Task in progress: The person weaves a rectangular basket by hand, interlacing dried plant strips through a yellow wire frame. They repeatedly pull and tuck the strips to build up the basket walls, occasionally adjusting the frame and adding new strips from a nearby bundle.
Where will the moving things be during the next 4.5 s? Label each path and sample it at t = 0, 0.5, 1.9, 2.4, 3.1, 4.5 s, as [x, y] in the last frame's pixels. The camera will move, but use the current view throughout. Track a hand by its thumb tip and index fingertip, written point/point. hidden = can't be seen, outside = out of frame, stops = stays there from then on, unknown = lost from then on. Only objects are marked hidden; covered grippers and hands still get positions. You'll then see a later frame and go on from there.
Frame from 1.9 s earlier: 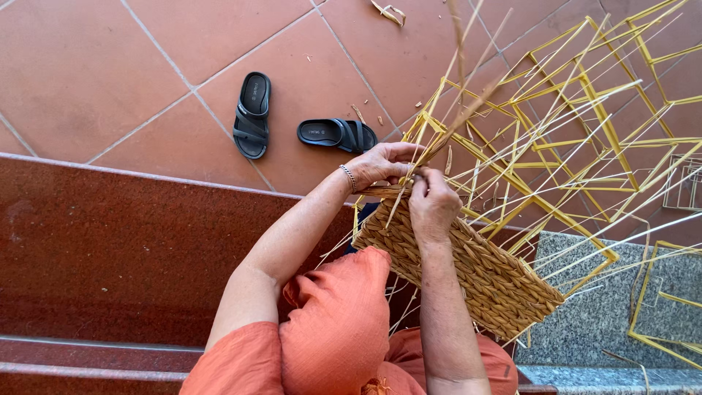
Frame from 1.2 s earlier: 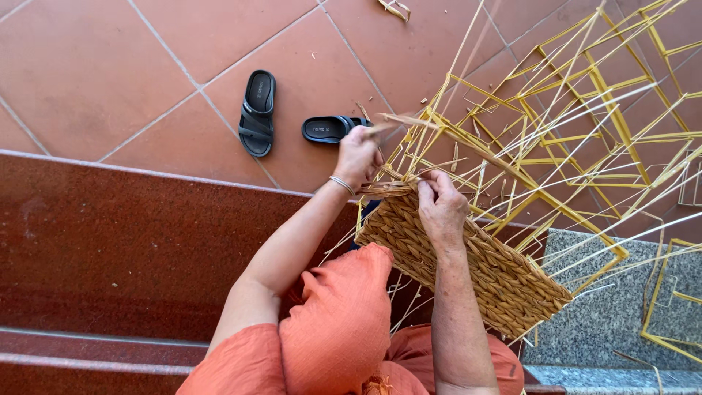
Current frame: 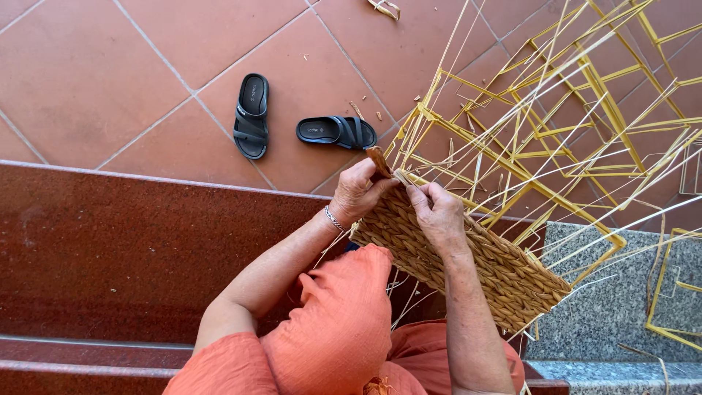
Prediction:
woven basket on yellow wire frame: [477, 234] [476, 234] [476, 233] [456, 240] [390, 168] [452, 229]
long dried plant strip with pale end: [412, 189] [406, 185] [372, 233] [356, 233] [251, 187] [321, 249]
curled dried plant strip: hidden hidden hidden outside [510, 394] [585, 394]
left hand: [397, 181]/[386, 171] [382, 165]/[379, 161] [391, 172]/[397, 170] [376, 167]/[372, 164] [325, 110]/[324, 105] [364, 145]/[366, 142]
right hand: [411, 188]/[416, 195] [415, 191]/[413, 199] [408, 187]/[411, 193] [410, 213]/[412, 211] outside/[525, 392] [474, 243]/[482, 241]

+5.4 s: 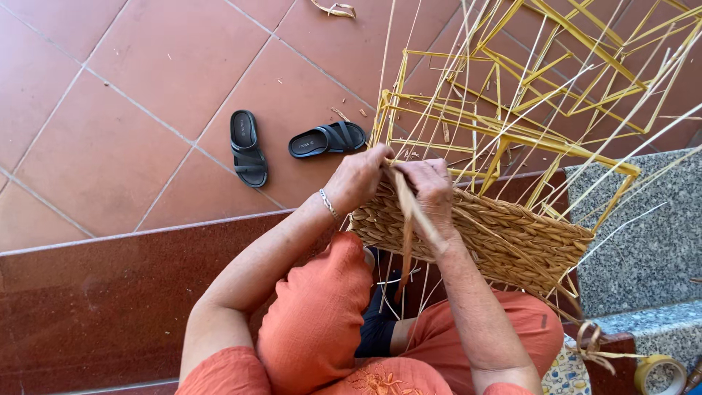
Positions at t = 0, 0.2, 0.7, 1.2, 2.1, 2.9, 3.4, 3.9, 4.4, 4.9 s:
long dried plant strip with pale end: [407, 230] [435, 254] [422, 237] [426, 219] [419, 218] hidden hidden hidden hidden hidden
curled dried plant strip: [516, 252] [529, 256] [549, 277] [545, 263] [544, 276] [555, 273] [598, 225] [555, 179] [582, 185] [557, 202]
left hand: [381, 169]/[388, 156] [386, 160]/[394, 149] [393, 166]/[391, 153] [380, 142]/[387, 149] [382, 167]/[379, 160] [390, 161]/[406, 150] [399, 186]/[403, 169] [398, 175]/[403, 144] [394, 171]/[405, 144] [398, 176]/[412, 137]
right hand: [390, 177]/[398, 164] [403, 169]/[410, 154] [408, 160]/[405, 150] [438, 164]/[442, 166] [404, 167]/[424, 170] [433, 188]/[441, 183] [447, 176]/[446, 178] [347, 313]/[332, 303] [408, 165]/[413, 141] [418, 178]/[415, 167]

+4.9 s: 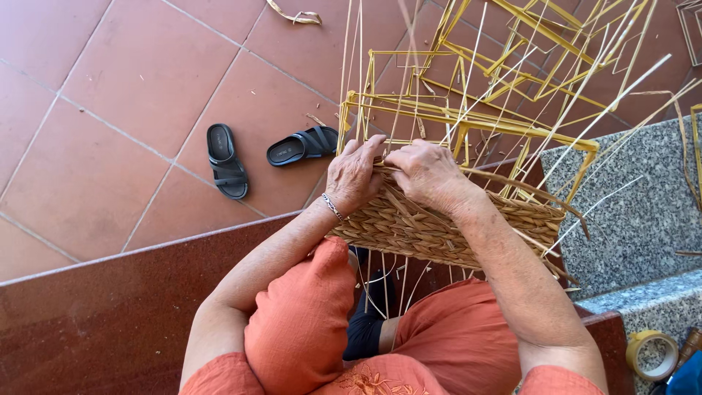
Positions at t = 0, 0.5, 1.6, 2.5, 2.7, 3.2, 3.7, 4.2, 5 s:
left hand: [375, 175]/[383, 134] [378, 164]/[378, 147] [377, 161]/[381, 153] [381, 172]/[385, 160] [385, 167]/[382, 163] [374, 173]/[378, 165] [368, 168]/[375, 167] [359, 150]/[367, 129] [371, 152]/[374, 120]
right hand: [392, 175]/[388, 164] [394, 161]/[397, 161] [413, 166]/[421, 159] [437, 170]/[423, 169] [430, 176]/[418, 175] [432, 157]/[422, 152] [466, 182]/[462, 148] [526, 201]/[532, 176] [388, 178]/[399, 180]

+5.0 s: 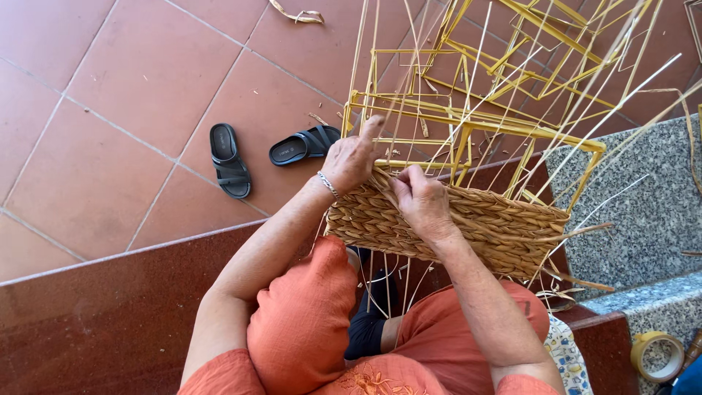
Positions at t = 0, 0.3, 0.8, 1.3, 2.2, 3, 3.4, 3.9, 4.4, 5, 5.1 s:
woven basket on yellow wire frame: [452, 203] [453, 203] [454, 200] [453, 201] [450, 201] [450, 204] [442, 201] [402, 192] [388, 177] [374, 191] [378, 194]
left hand: [374, 151]/[377, 119] [379, 155]/[384, 143] [369, 173]/[392, 155] [402, 176]/[390, 167] [386, 157]/[379, 144] [389, 154]/[386, 148] [382, 160]/[385, 155] [349, 144]/[346, 146] [335, 141]/[330, 137] [317, 148]/[315, 145] [320, 149]/[316, 149]
right hand: [391, 178]/[402, 179] [392, 197]/[412, 191] [411, 165]/[410, 165] [413, 166]/[416, 166] [397, 167]/[412, 171] [245, 370]/[235, 358] [407, 174]/[408, 164] [370, 178]/[377, 187] [494, 212]/[496, 220] [684, 304]/[688, 307] [695, 301]/[695, 305]

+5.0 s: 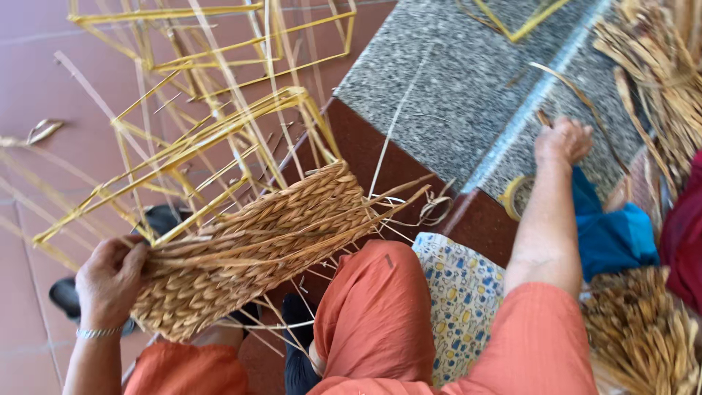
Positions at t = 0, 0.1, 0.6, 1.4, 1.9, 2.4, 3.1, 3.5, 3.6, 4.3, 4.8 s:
woven basket on yellow wire frame: [239, 230] [244, 230] [279, 209] [281, 209] [290, 204] [272, 210] [277, 203] [286, 200] [281, 202] [278, 208] [275, 207]
thin curved dried plant strip: [581, 101] [582, 97] [433, 131] [228, 259] hidden hidden hidden hidden hidden hidden hidden
left hand: [142, 246]/[141, 243] [146, 245]/[144, 245] [175, 222]/[157, 209] [212, 230]/[201, 229] [209, 196]/[197, 176] [235, 230]/[228, 204] [224, 229]/[217, 219] [208, 198]/[198, 193] [207, 195]/[199, 185] outside/[222, 379] [208, 216]/[180, 198]
right hand: [552, 118]/[557, 117] [555, 111]/[557, 114] [413, 112]/[418, 112] [223, 215]/[230, 211] [254, 224]/[247, 215] [206, 183]/[215, 181] [237, 203]/[243, 191] [285, 193]/[299, 188] [301, 175]/[310, 180] [292, 197]/[285, 169] [245, 198]/[243, 186]

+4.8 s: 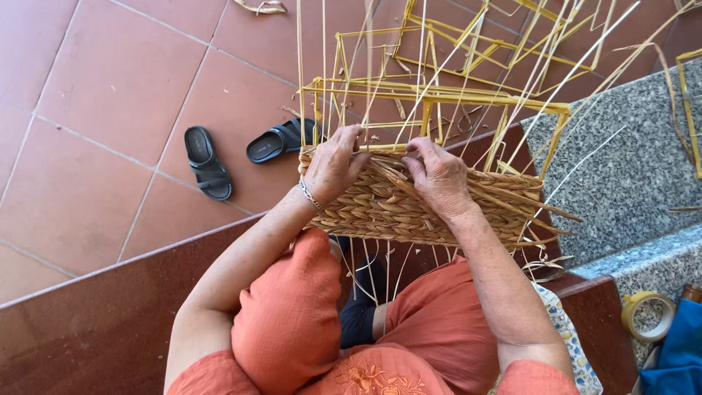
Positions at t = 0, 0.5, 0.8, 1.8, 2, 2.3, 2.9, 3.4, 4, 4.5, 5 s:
left hand: [367, 153]/[360, 125] [377, 146]/[372, 138] [382, 153]/[389, 138] [402, 157]/[403, 148] [396, 159]/[399, 149] [392, 171]/[391, 161] [392, 156]/[390, 148] [387, 146]/[392, 139] [391, 173]/[407, 151] [396, 164]/[401, 143] [399, 153]/[397, 136]
right hand: [402, 159]/[410, 148] [410, 175]/[419, 169] [402, 193]/[415, 184] [438, 158]/[436, 163] [440, 161]/[441, 162] [411, 169]/[421, 161] [427, 173]/[440, 175] [435, 190]/[451, 176] [430, 150]/[432, 144] [434, 159]/[441, 151] [411, 165]/[426, 161]

